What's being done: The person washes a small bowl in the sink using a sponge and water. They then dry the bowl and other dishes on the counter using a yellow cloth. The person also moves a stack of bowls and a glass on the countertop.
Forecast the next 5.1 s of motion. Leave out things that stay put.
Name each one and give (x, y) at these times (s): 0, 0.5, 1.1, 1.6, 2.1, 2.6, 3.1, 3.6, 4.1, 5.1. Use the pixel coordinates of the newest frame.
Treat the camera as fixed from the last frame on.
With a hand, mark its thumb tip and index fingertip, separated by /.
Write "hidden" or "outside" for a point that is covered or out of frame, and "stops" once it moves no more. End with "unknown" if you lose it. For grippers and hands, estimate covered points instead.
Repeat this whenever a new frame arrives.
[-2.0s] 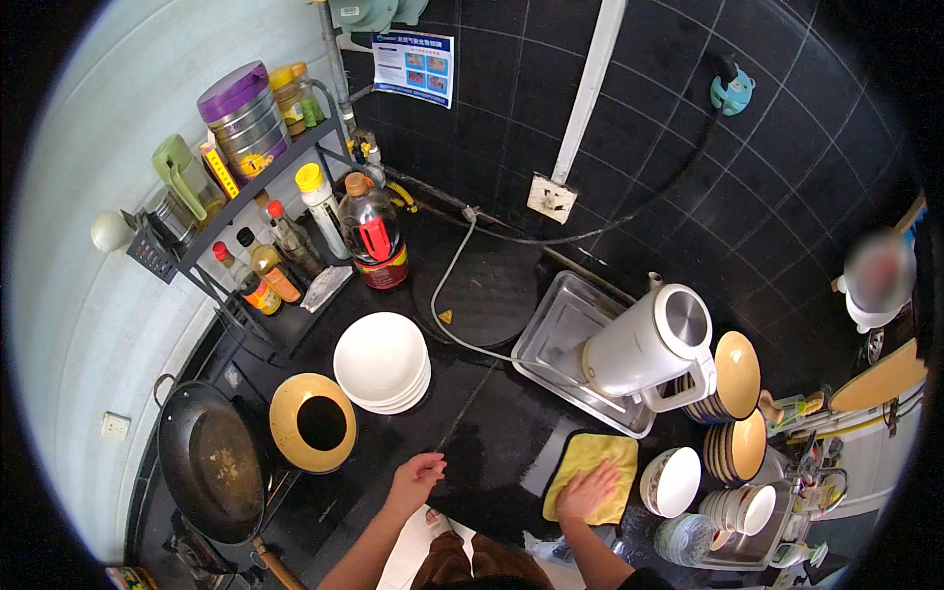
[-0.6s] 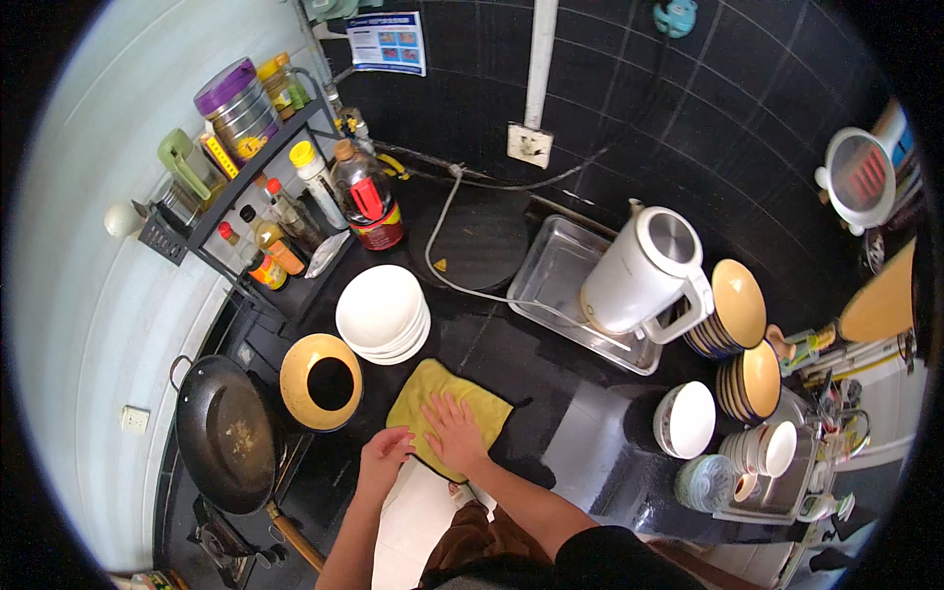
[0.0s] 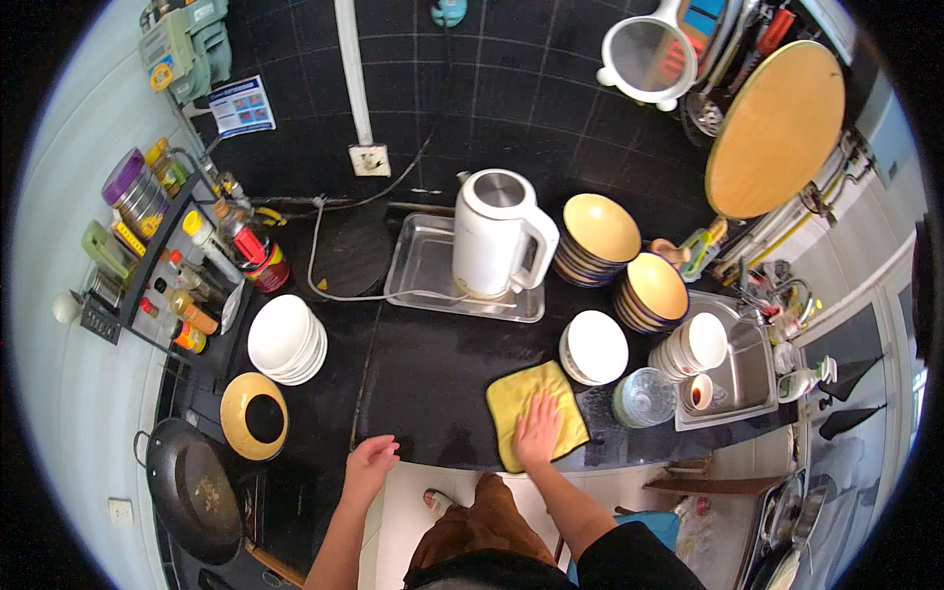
yellow cloth: (535, 414) (564, 435) (644, 432) (641, 429) (644, 434) (652, 431) stops
stack of clear glass bowls: (645, 398) (645, 398) (645, 398) (645, 398) (645, 398) (645, 398) (645, 400) (646, 399) (638, 397) (565, 364)
stack of wide white bowls: (593, 348) (593, 348) (593, 348) (593, 348) (593, 348) (593, 348) (593, 349) (567, 361) (489, 356) (416, 346)
left hand: (392, 448)/(391, 438) (433, 449)/(432, 439) (531, 431)/(529, 424) (550, 420)/(547, 416) (546, 414)/(543, 411) (559, 392)/(531, 383) (571, 372)/(555, 354) (538, 384)/(527, 365) (464, 386)/(456, 367) (392, 376)/(392, 361)
right hand: (521, 415)/(537, 393) (563, 445)/(565, 421) (643, 436)/(655, 415) (638, 416)/(645, 396) (644, 418)/(649, 405) (672, 420)/(657, 420) (660, 415)/(640, 412) (654, 415)/(640, 410) (647, 415)/(633, 408) (577, 384)/(566, 376)

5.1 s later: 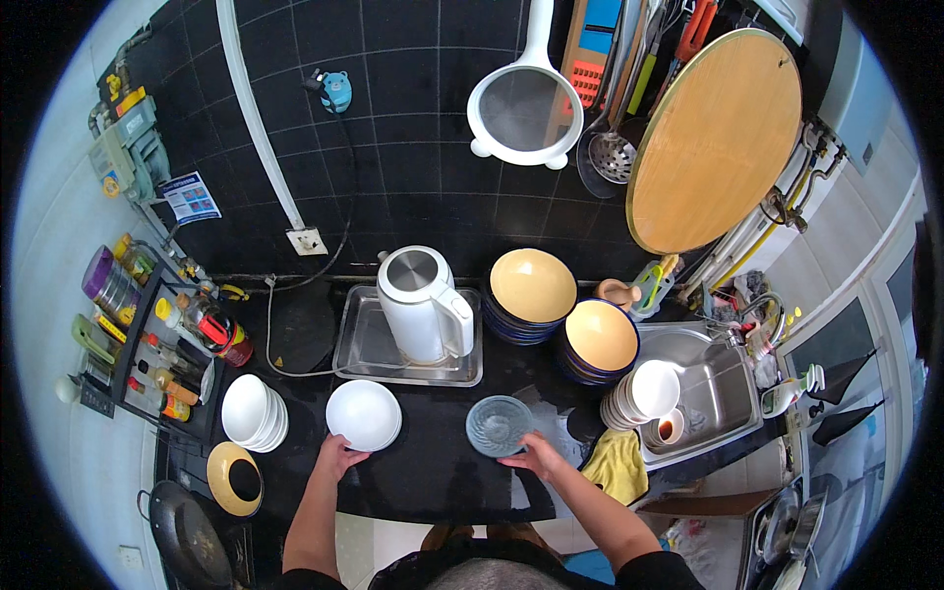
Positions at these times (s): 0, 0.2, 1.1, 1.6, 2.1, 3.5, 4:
yellow cloth: (617, 468) (617, 468) (569, 471) (510, 383) (533, 472) (598, 466) (598, 466)
stack of clear glass bowls: (500, 426) (461, 419) (437, 414) (437, 414) (437, 414) (436, 413) (476, 419)
left hand: (348, 442)/(349, 427) (349, 440)/(351, 430) (393, 471)/(400, 460) (398, 480)/(403, 470) (408, 469)/(413, 461) (431, 435)/(416, 418) (469, 444)/(452, 421)
right hand: (519, 441)/(513, 431) (482, 432)/(482, 420) (559, 471)/(572, 450) (497, 382)/(506, 362) (523, 480)/(520, 458) (467, 423)/(473, 418) (497, 427)/(501, 421)

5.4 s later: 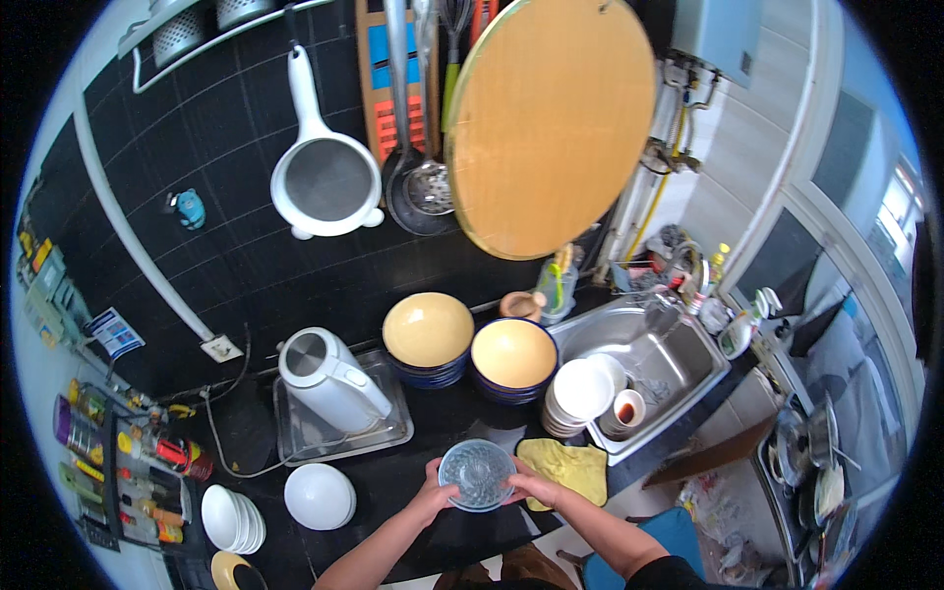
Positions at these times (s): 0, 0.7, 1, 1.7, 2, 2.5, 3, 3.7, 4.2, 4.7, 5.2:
stack of clear glass bowls: (476, 475) (680, 384) (700, 333) (713, 306) (717, 304) (711, 310) (686, 326) (476, 479) (455, 423) (438, 415) (437, 415)
left hand: (460, 490)/(447, 461) (646, 406)/(637, 354) (662, 364)/(662, 305) (674, 339)/(687, 284) (673, 341)/(691, 287) (670, 344)/(686, 293) (641, 365)/(653, 302) (464, 496)/(451, 464) (453, 446)/(450, 431) (441, 438)/(441, 426) (469, 449)/(475, 463)
right hand: (506, 478)/(499, 457) (689, 413)/(679, 364) (697, 372)/(707, 309) (685, 355)/(714, 284) (687, 351)/(727, 280) (683, 354)/(719, 286) (662, 373)/(686, 305) (505, 481)/(492, 459) (471, 417)/(471, 421) (453, 402)/(455, 411) (570, 460)/(562, 452)

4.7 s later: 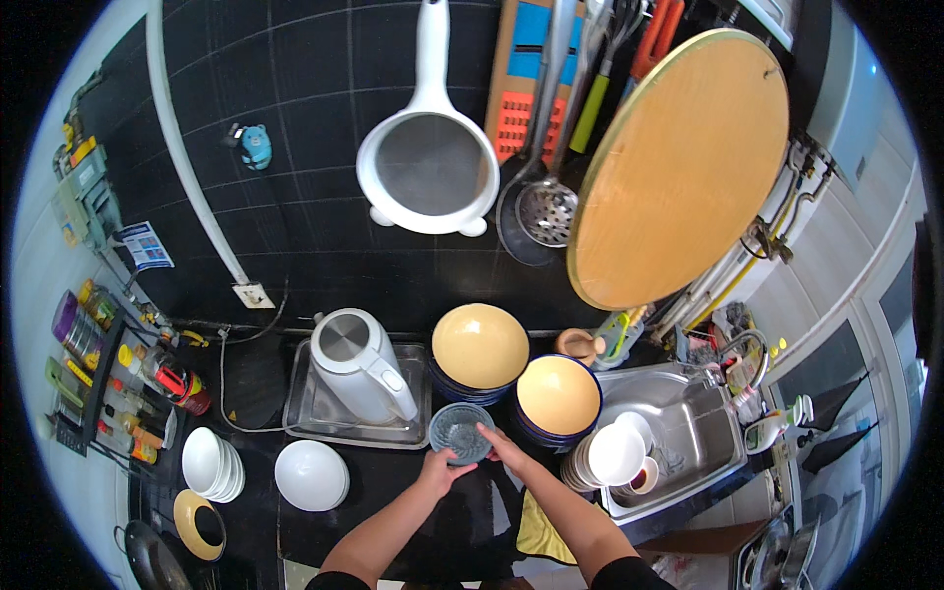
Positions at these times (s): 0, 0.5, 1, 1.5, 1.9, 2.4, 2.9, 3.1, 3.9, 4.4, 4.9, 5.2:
left hand: (455, 455)/(458, 441) (481, 476)/(478, 487) (588, 453)/(577, 450) (570, 453)/(559, 445) (583, 443)/(565, 435) (574, 447)/(558, 440) (575, 452)/(565, 451) (571, 453)/(559, 449) (569, 455)/(558, 447) (569, 460)/(563, 447) (561, 460)/(557, 446) (556, 456)/(552, 436)
right hand: (480, 425)/(477, 431) (572, 512)/(566, 500) (628, 458)/(612, 460) (618, 455)/(605, 455) (613, 454)/(606, 451) (604, 456)/(605, 449) (605, 462)/(603, 452) (604, 464)/(601, 451) (612, 462)/(605, 453) (623, 456)/(602, 458) (617, 472)/(602, 457) (603, 467)/(595, 460)

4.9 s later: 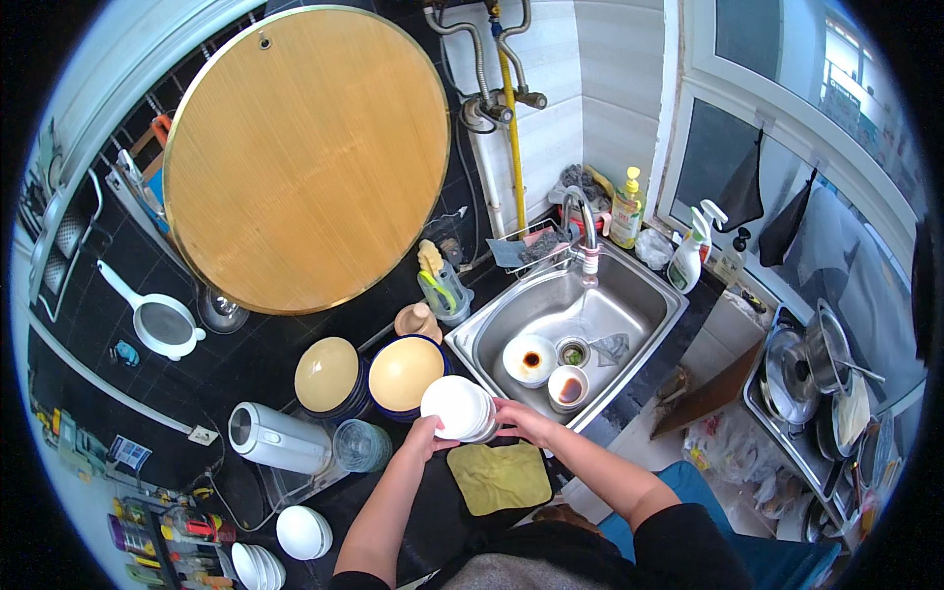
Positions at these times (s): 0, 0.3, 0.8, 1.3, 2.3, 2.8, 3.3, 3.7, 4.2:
stack of white bowls with red-orange print: (456, 409) (454, 406) (456, 402) (506, 346) (498, 349) (417, 469) (408, 483) (421, 477) (400, 487)
left hand: (443, 425)/(447, 412) (440, 424)/(437, 407) (445, 421)/(432, 402) (487, 374)/(468, 337) (489, 386)/(469, 350) (418, 485)/(398, 463) (412, 499)/(402, 483) (426, 492)/(416, 480) (403, 501)/(392, 489)
right hand: (493, 412)/(489, 401) (481, 413)/(487, 406) (477, 412)/(479, 394) (523, 363)/(519, 336) (532, 359)/(525, 333) (451, 467)/(443, 447) (432, 486)/(436, 466) (443, 482)/(447, 461) (426, 492)/(428, 471)

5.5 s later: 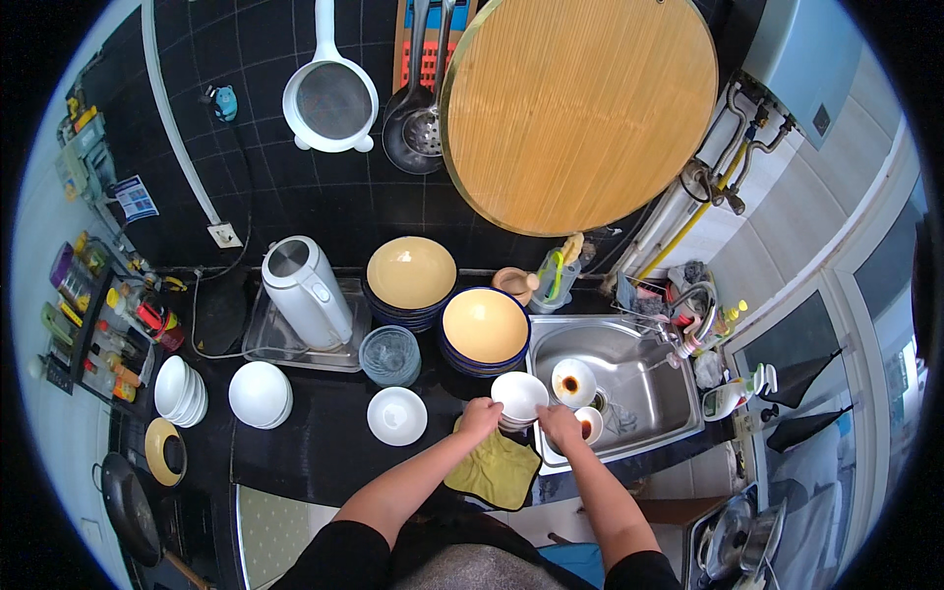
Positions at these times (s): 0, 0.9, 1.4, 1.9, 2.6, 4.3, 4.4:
small white bowl with floral print: (519, 397) (537, 394) (630, 400) (585, 402) (403, 415) (391, 415) (391, 415)
stack of small pink-patterned bowls: (515, 420) (504, 396) (515, 403) stops
left hand: (498, 405)/(497, 415) (518, 403)/(510, 411) (503, 413)/(499, 429) (502, 409)/(493, 418) (359, 413)/(359, 426) (496, 405)/(486, 404) (498, 406)/(489, 403)
right hand: (533, 409)/(545, 420) (552, 409)/(554, 420) (607, 415)/(608, 422) (573, 422)/(572, 432) (428, 421)/(438, 430) (528, 402)/(526, 405) (527, 404)/(525, 406)

